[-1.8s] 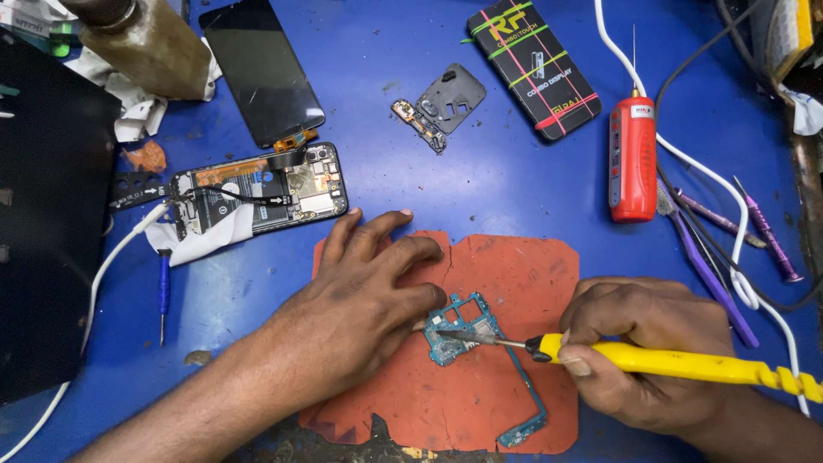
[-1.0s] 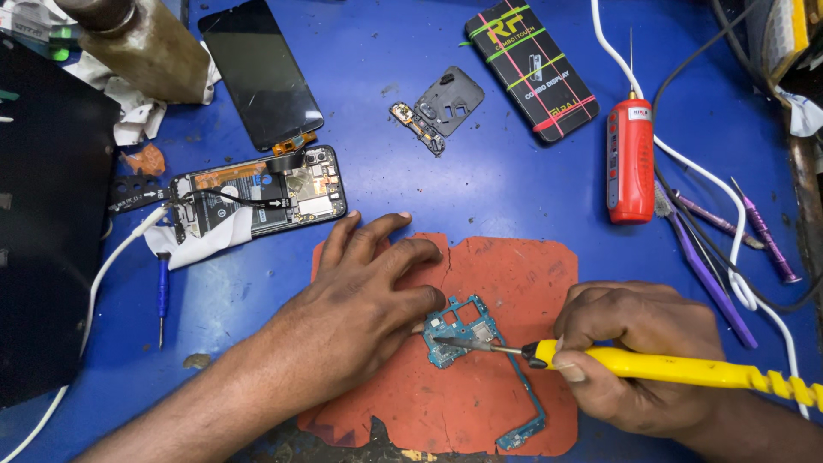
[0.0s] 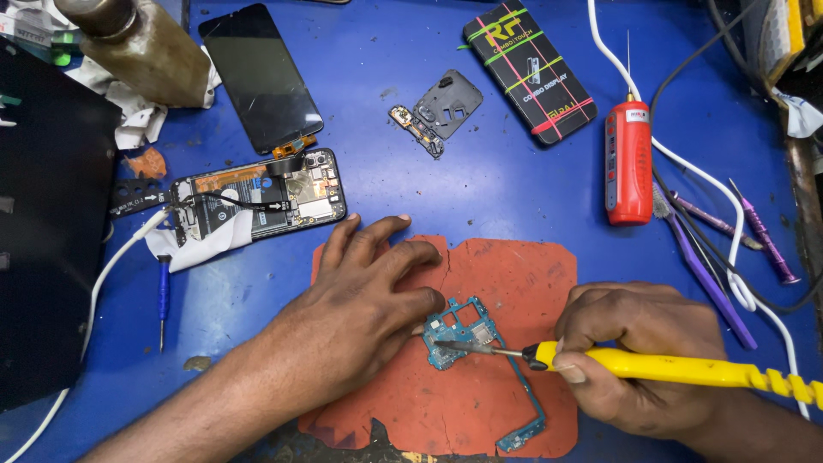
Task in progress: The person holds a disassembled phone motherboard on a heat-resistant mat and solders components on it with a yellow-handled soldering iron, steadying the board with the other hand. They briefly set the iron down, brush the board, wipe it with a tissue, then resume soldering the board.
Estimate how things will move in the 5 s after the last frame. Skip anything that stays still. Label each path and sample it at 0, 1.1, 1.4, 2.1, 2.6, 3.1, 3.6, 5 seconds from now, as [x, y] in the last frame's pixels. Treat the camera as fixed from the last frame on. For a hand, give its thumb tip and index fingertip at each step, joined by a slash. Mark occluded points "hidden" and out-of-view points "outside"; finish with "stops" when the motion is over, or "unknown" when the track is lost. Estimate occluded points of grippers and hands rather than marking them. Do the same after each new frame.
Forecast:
yellow-handled soldering iron: [621, 364] [621, 364] [623, 363] [651, 361] [681, 355] [671, 355] [664, 349] [648, 365]
blue phone motherboard: [469, 337] [470, 337] [469, 337] [469, 336] [433, 302] [429, 312] [428, 332] [427, 328]
left hand: [405, 332]/[433, 312] [404, 332]/[434, 311] [407, 335]/[434, 312] [421, 353]/[434, 312] [437, 349]/[409, 309] [404, 338]/[421, 286] [434, 360]/[409, 295] [426, 353]/[408, 304]
right hand: [559, 359]/[578, 352] [562, 360]/[582, 350] [560, 356]/[581, 350] [592, 348]/[602, 344] [631, 329]/[647, 319] [609, 333]/[627, 327] [620, 330]/[631, 323] [591, 351]/[611, 346]

